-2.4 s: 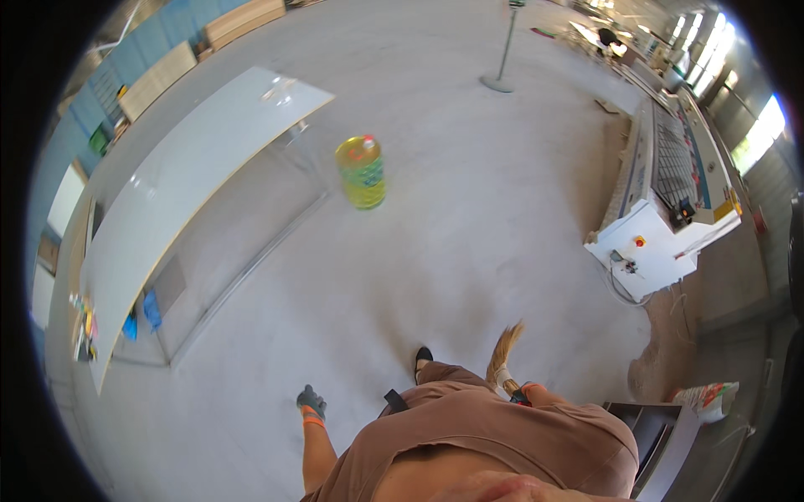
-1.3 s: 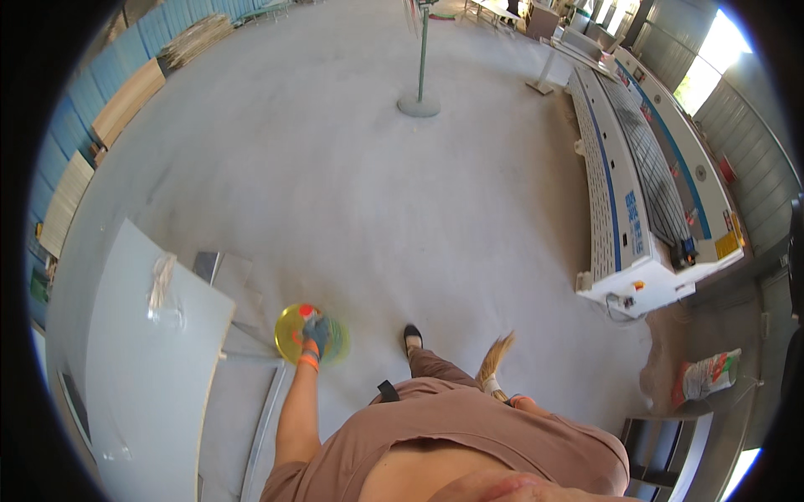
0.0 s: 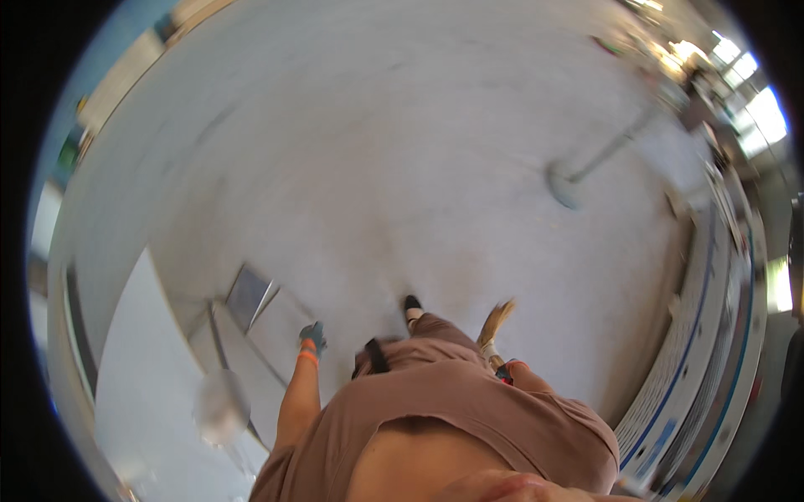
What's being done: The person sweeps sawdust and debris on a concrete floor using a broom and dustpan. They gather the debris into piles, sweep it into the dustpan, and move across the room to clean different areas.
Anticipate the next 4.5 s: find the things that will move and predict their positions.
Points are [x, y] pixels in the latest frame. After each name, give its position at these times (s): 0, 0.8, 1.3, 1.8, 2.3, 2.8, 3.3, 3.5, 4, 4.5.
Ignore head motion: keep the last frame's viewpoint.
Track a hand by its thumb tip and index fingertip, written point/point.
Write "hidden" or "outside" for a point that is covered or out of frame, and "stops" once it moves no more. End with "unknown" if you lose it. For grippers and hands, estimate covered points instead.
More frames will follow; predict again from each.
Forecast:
straw hand broom: [489, 343] [371, 183] [284, 141] [227, 117] [182, 112] [152, 110] [136, 113] [130, 115] [116, 125] [111, 126]
left hand: [320, 321]/[320, 323] [230, 201]/[232, 207] [211, 244]/[215, 254] [152, 190]/[156, 192] [136, 188]/[138, 190] [122, 183]/[123, 188] [107, 164]/[106, 170] [113, 170]/[115, 174] [94, 168]/[94, 172] [95, 166]/[95, 170]
right hand: [495, 374]/[502, 376] [385, 208]/[395, 209] [299, 145]/[304, 140] [236, 117]/[242, 115] [188, 108]/[189, 105] [157, 108]/[158, 107] [133, 121]/[134, 120] [128, 120]/[129, 119] [115, 129]/[116, 128] [111, 125]/[112, 124]

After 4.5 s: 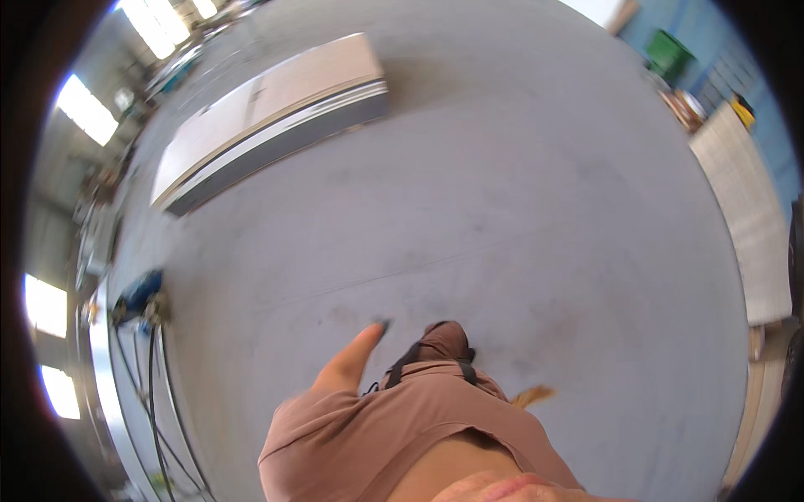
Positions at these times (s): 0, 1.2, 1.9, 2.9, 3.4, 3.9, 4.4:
straw hand broom: [529, 398] [633, 181] [653, 122] [671, 92] [676, 90] [675, 85] [679, 91]
left hand: [388, 321]/[383, 314] [530, 118]/[527, 120] [609, 55]/[607, 57] [640, 52]/[637, 54] [630, 56]/[628, 56] [644, 50]/[641, 50] [668, 57]/[667, 56]
right hand: [518, 416]/[519, 422] [638, 194]/[640, 199] [656, 128]/[657, 129] [669, 93]/[670, 94] [676, 90]/[677, 92] stops

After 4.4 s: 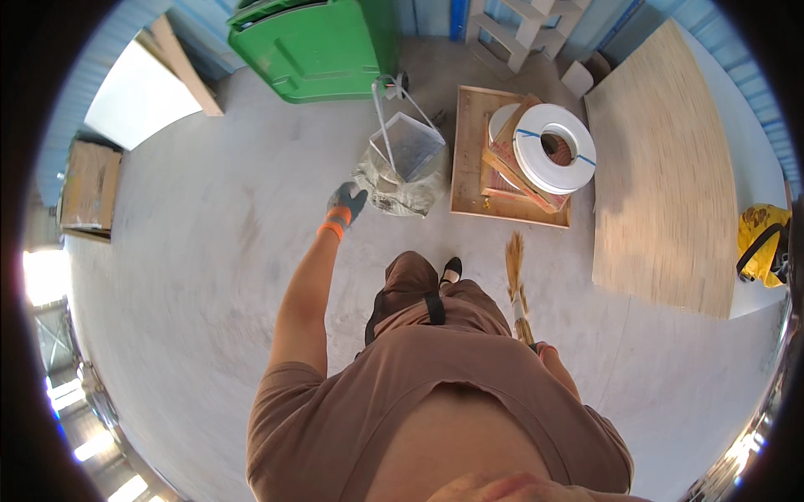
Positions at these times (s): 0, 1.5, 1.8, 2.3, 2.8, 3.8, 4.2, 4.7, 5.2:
straw hand broom: [518, 295] [441, 402] [470, 429] [494, 462] [523, 495] outside outside outside outside
long-handled metal dustpan: [406, 144] [437, 184] [488, 235] [582, 344] [611, 413] [607, 471] [603, 487] [600, 501] outside
left hand: [366, 193]/[353, 183] [466, 166]/[461, 159] [540, 239]/[538, 229] [618, 375]/[618, 366] [645, 428]/[645, 423] [626, 494]/[624, 493] outside outside outside
right hand: [518, 351]/[522, 355] [396, 396]/[389, 400] [433, 424]/[426, 427] [478, 448]/[470, 447] [516, 489]/[511, 489] outside outside outside outside

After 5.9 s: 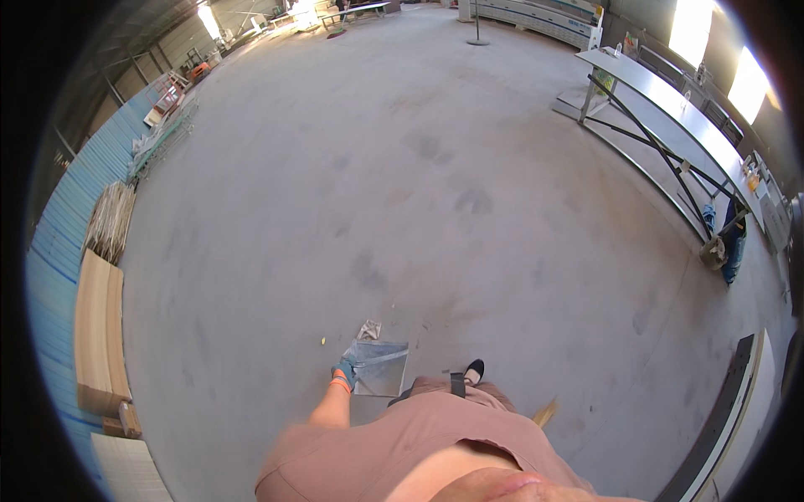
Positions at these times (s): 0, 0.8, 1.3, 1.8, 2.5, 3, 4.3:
straw hand broom: [543, 417] [567, 198] [563, 139] [558, 96] [552, 75] [547, 57] [562, 41]
long-handled metal dustpan: [378, 366] [448, 201] [463, 130] [480, 109] [490, 59] [497, 53] [527, 31]
left hand: [352, 356]/[352, 358] [425, 176]/[424, 181] [448, 127]/[446, 129] [466, 97]/[465, 101] [482, 56]/[481, 58] [487, 46]/[486, 50] [520, 29]/[520, 30]
right hand: [525, 443]/[529, 449] [568, 218]/[572, 225] [575, 152]/[578, 155] [565, 105]/[569, 110] [559, 80]/[562, 83] [551, 59]/[553, 61] [560, 42]/[562, 43]

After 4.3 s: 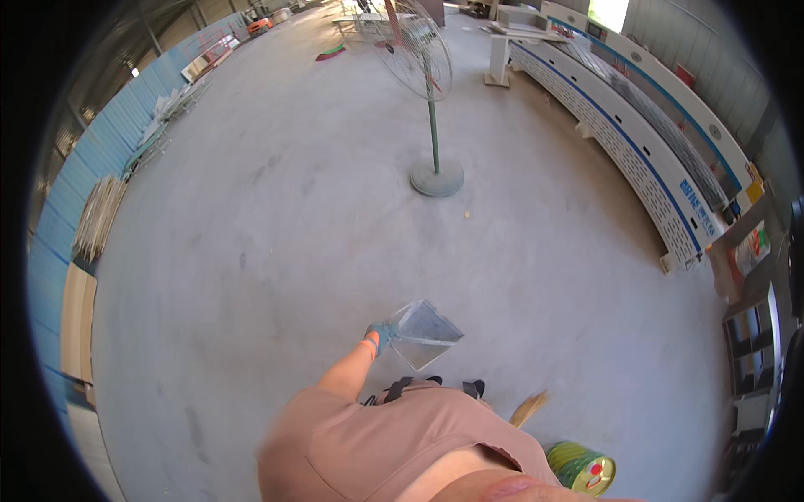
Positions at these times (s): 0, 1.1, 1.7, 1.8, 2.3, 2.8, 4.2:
straw hand broom: [526, 410] [462, 284] [370, 154] [360, 141] [349, 130] [316, 94] [296, 65]
long-handled metal dustpan: [423, 334] [323, 322] [295, 240] [290, 229] [277, 168] [265, 135] [259, 90]
left hand: [395, 326]/[395, 327] [312, 309]/[310, 310] [275, 244]/[274, 249] [272, 232]/[272, 235] [261, 173]/[261, 173] [253, 139]/[252, 143] [251, 92]/[250, 92]
right hand: [503, 422]/[506, 429] [477, 317]/[484, 323] [386, 172]/[392, 171] [375, 158]/[380, 158] [353, 137]/[356, 137] [322, 98]/[324, 97] [295, 68]/[296, 67]

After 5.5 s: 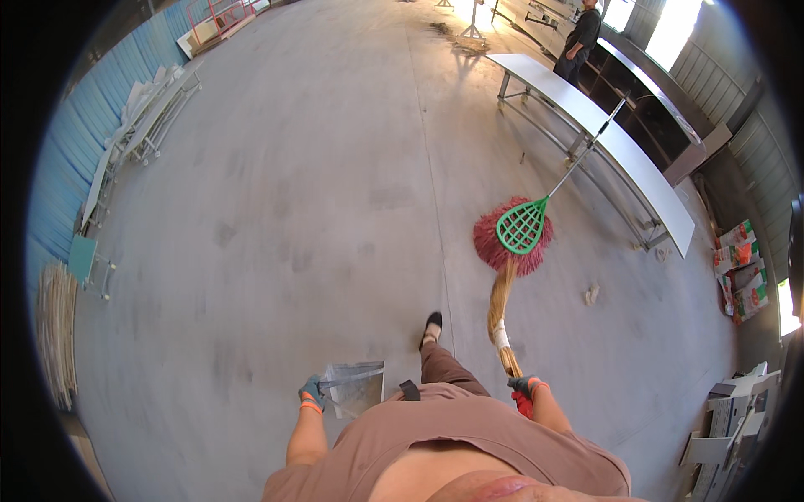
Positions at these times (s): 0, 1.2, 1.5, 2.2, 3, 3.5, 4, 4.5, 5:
straw hand broom: [500, 330] [448, 100] [453, 71] [438, 38] [427, 15] [411, 1] outside [426, 0] outside
long-handled metal dustpan: [356, 388] [353, 138] [358, 105] [371, 61] [374, 38] [381, 32] [382, 22] [384, 16] [388, 14]
left hand: [317, 376]/[315, 380] [327, 127]/[327, 130] [333, 105]/[334, 108] [354, 55]/[353, 55] [358, 36]/[360, 37] [366, 28]/[366, 28] [365, 16]/[366, 17] [369, 11]/[369, 11] [373, 8]/[373, 8]
right hand: [507, 381]/[511, 388] [454, 116]/[460, 124] [454, 83]/[457, 86] [439, 44]/[440, 44] [430, 20]/[431, 22] [415, 5]/[416, 7] outside [423, 4]/[423, 4] [426, 2]/[426, 2]

